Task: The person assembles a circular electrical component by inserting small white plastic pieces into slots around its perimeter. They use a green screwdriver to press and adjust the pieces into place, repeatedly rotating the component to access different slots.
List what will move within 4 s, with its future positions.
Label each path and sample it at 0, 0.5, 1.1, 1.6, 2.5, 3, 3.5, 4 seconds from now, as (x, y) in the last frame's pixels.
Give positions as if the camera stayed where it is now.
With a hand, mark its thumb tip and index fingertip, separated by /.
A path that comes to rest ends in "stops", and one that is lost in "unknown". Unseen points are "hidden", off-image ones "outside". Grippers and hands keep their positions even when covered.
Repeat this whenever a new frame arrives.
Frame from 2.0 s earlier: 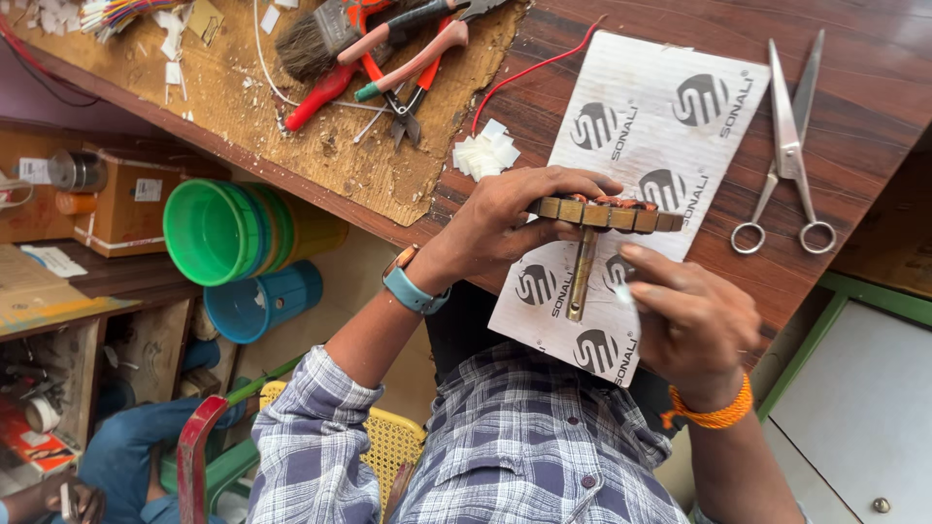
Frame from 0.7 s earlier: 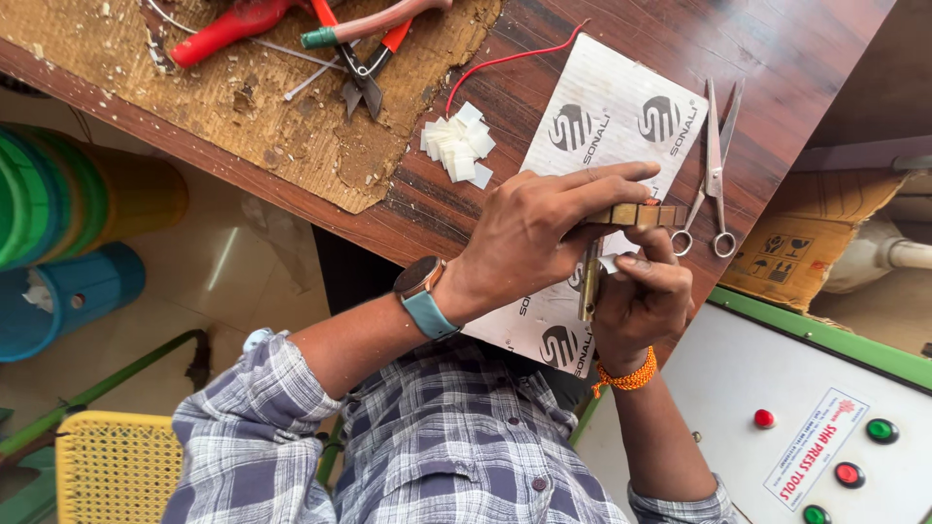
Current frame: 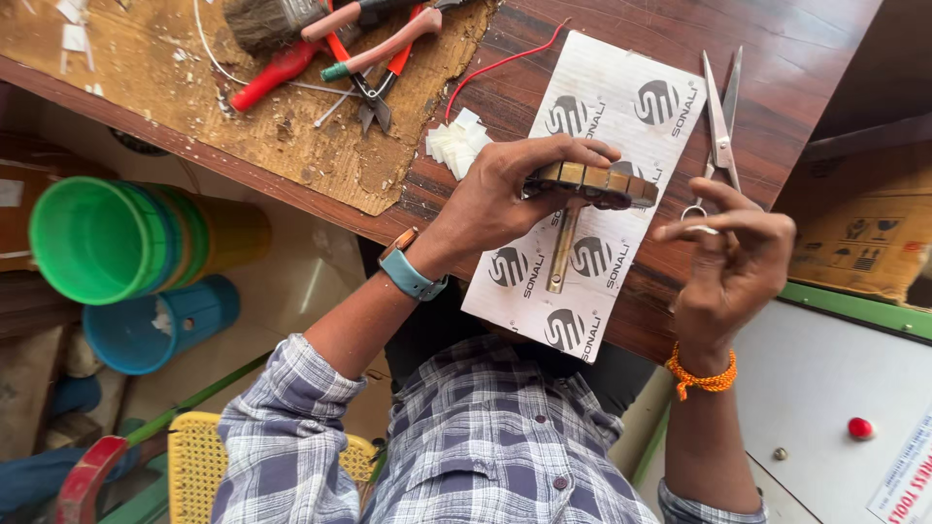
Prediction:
round motor stator with copper coils and shaft: (590, 183) (604, 181) (602, 175) (598, 180) (608, 194) (622, 205) (622, 218) (623, 215)
small white plastic insulation piece: (700, 230) (664, 213) (634, 186) (622, 199) (630, 209) (648, 222) (644, 238) (650, 231)
left hand: (587, 204)/(607, 168) (594, 198)/(607, 158) (605, 193)/(604, 156) (601, 200)/(604, 156) (594, 219)/(607, 176) (617, 224)/(623, 186) (614, 237)/(632, 190) (615, 236)/(630, 187)
right hand: (715, 222)/(722, 223) (670, 204)/(684, 204) (642, 187)/(656, 186) (648, 196)/(636, 196) (644, 205)/(648, 206) (669, 222)/(659, 224) (660, 239)/(656, 240) (666, 225)/(680, 233)

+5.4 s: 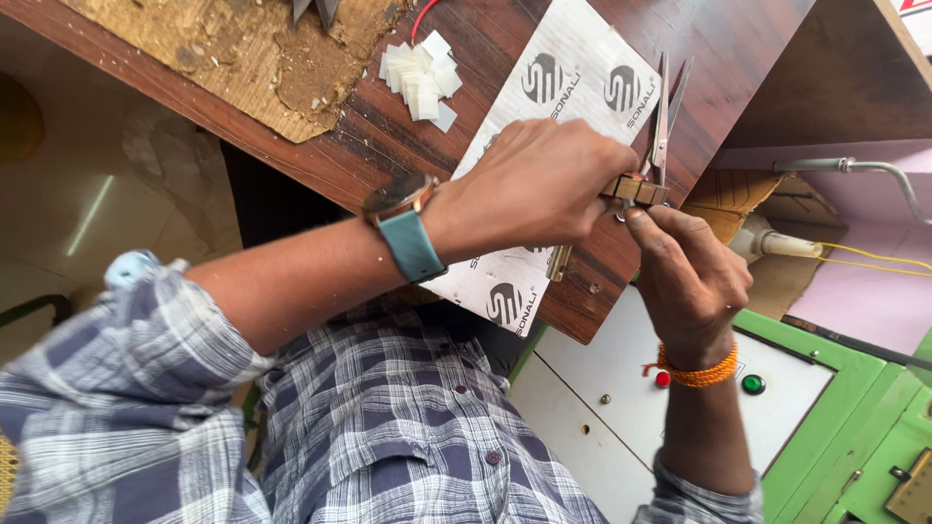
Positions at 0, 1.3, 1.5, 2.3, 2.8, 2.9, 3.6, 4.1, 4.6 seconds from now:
round motor stator with copper coils and shaft: (623, 189) (640, 191) (641, 190) (613, 188) (592, 194) (589, 194) (599, 168) (610, 172) (630, 159)
small white plastic insulation piece: (628, 205) hidden hidden (596, 206) (600, 199) (601, 197) (605, 188) (608, 192) (637, 177)
left hand: (591, 194)/(598, 185) (606, 187)/(600, 177) (603, 192)/(600, 179) (587, 196)/(608, 146) (565, 177)/(617, 137) (562, 177)/(611, 134) (593, 218)/(621, 149) (598, 201)/(604, 148) (601, 185)/(631, 136)
right hand: (645, 217)/(638, 212) (632, 210)/(626, 205) (635, 209)/(631, 203) (613, 209)/(627, 138) (601, 218)/(605, 174) (598, 211)/(604, 169) (599, 202)/(621, 138) (604, 204)/(638, 122) (637, 186)/(647, 188)

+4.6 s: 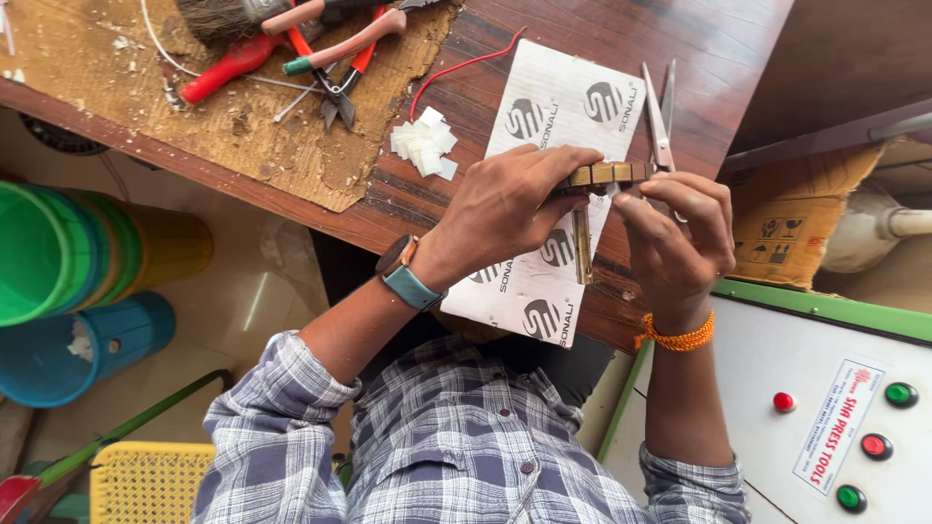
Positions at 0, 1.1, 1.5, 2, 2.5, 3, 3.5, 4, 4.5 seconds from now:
round motor stator with copper coils and shaft: (600, 176) (596, 190) (575, 203) (592, 196) (592, 197) (590, 206) (590, 209) (594, 209) (600, 208)
left hand: (582, 203)/(593, 157) (572, 202)/(564, 173) (559, 218)/(578, 169) (599, 219)/(596, 150) (595, 220)/(585, 168) (590, 236)/(586, 186) (582, 229)/(590, 192) (591, 228)/(595, 197) (594, 231)/(599, 193)
right hand: (618, 197)/(621, 197) (627, 199)/(669, 167) (582, 229)/(606, 179) (597, 208)/(625, 164) (607, 200)/(627, 168) (596, 212)/(625, 180) (612, 220)/(630, 179) (607, 225)/(631, 186) (612, 228)/(637, 191)

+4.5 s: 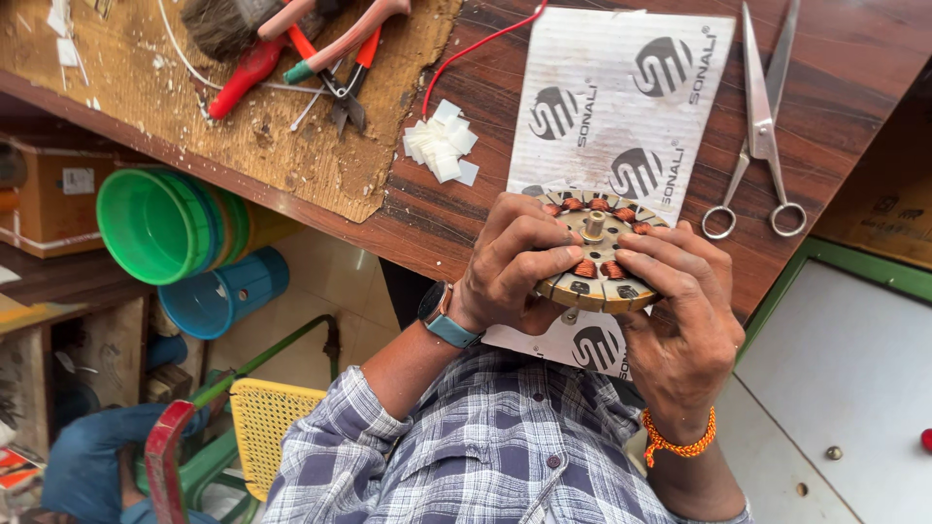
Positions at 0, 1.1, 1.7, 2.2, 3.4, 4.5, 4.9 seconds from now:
round motor stator with copper coils and shaft: (597, 253) (575, 234) (606, 211) (616, 210) (616, 210) (615, 272) (598, 272)
green-handled screwdriver: hidden hidden hidden hidden hidden (830, 163) (668, 170)
paintbrush with orange and black handle: (240, 17) hidden hidden (291, 36) (323, 112) stops
left hand: (585, 283)/(577, 252) (567, 262)/(508, 205) (597, 274)/(563, 178) (246, 47)/(224, 33) (129, 154)/(89, 151) (556, 299)/(577, 257) (573, 313)/(590, 260)
right hand: (597, 289)/(625, 251) (607, 276)/(624, 242) (607, 314)/(603, 304) (650, 309)/(652, 300) (656, 362)/(653, 348) (798, 189)/(786, 118) (647, 176)/(636, 136)

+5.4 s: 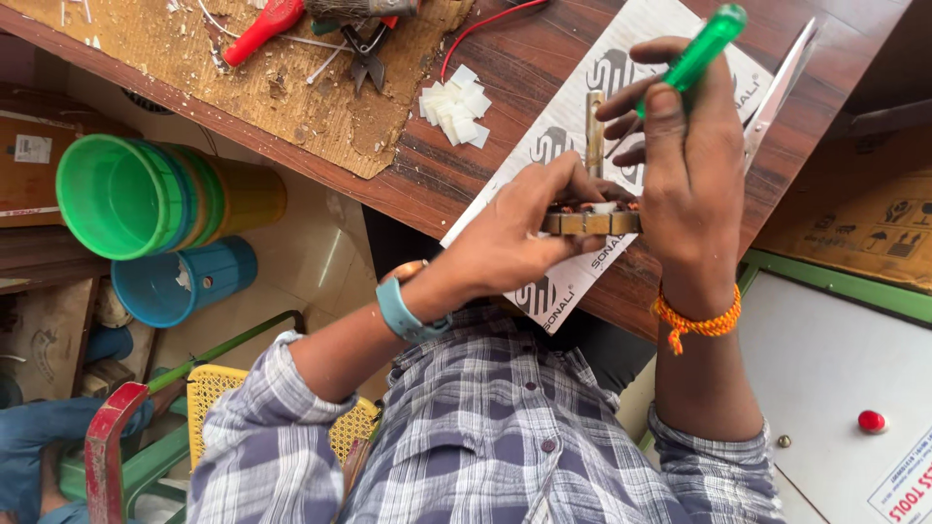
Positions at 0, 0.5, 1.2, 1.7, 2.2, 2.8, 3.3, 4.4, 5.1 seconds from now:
round motor stator with copper coils and shaft: (594, 221) (632, 200) (637, 195) (644, 196) (645, 205) (645, 204) (646, 199) (653, 207) (654, 204)
green-handled screwdriver: (684, 70) (840, 233) (721, 282) (721, 281) (800, 265) (736, 296) (688, 311) (750, 242) (747, 281)
left hand: (597, 246)/(598, 198) (628, 227)/(640, 153) (623, 221)/(625, 157) (626, 225)/(623, 163) (624, 227)/(623, 171) (623, 233)/(616, 182) (629, 229)/(619, 174) (629, 237)/(620, 187) (635, 238)/(624, 187)
right hand: (666, 79)/(648, 61) (848, 239)/(819, 197) (682, 289)/(746, 256) (678, 269)/(743, 252) (755, 254)/(789, 221) (693, 287)/(760, 265) (661, 294)/(716, 300) (735, 240)/(746, 229) (701, 281)/(763, 257)

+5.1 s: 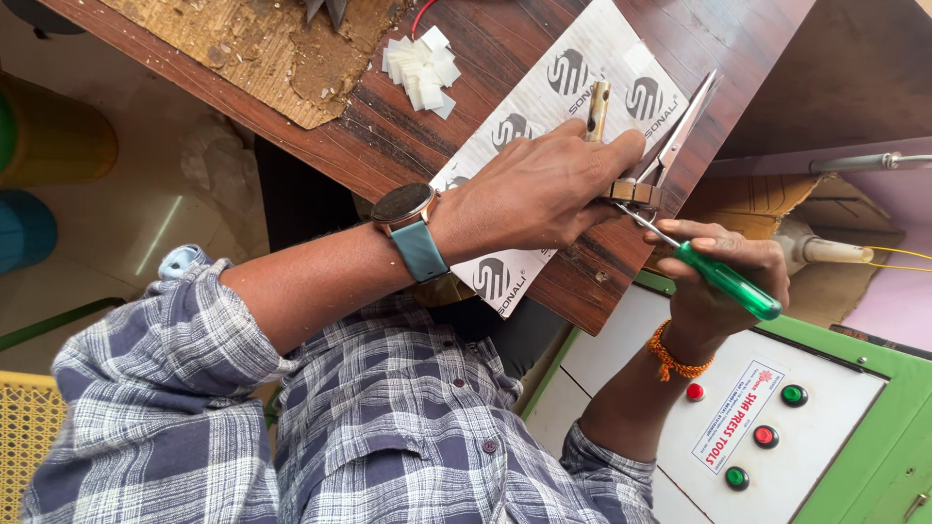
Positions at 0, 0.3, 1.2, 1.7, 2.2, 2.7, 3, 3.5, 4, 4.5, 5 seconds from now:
round motor stator with copper coils and shaft: (620, 192) (622, 195) (624, 199) (608, 176) (609, 192) (607, 189) (610, 178) (604, 180) (612, 182) (607, 193) (611, 199)
green-handled screwdriver: (702, 265) (676, 296) (779, 279) (731, 275) (736, 232) (713, 239) (683, 258) (692, 261) (813, 323) (776, 289) (748, 273)
left hand: (614, 219)/(617, 169) (612, 216)/(620, 165) (617, 223)/(612, 175) (596, 199)/(601, 146) (589, 220)/(598, 173) (589, 217)/(605, 169) (596, 203)/(613, 150) (596, 199)/(597, 157) (595, 199)/(599, 153) (583, 209)/(609, 167) (579, 215)/(616, 169)
right hand: (667, 263)/(712, 246) (633, 266)/(661, 258) (765, 297)/(789, 253) (714, 287)/(743, 248) (702, 240)/(729, 206) (662, 219)/(685, 203) (634, 226)/(663, 224) (655, 244)/(679, 230) (841, 350)/(844, 299) (796, 313)/(779, 265) (719, 267)/(721, 231)

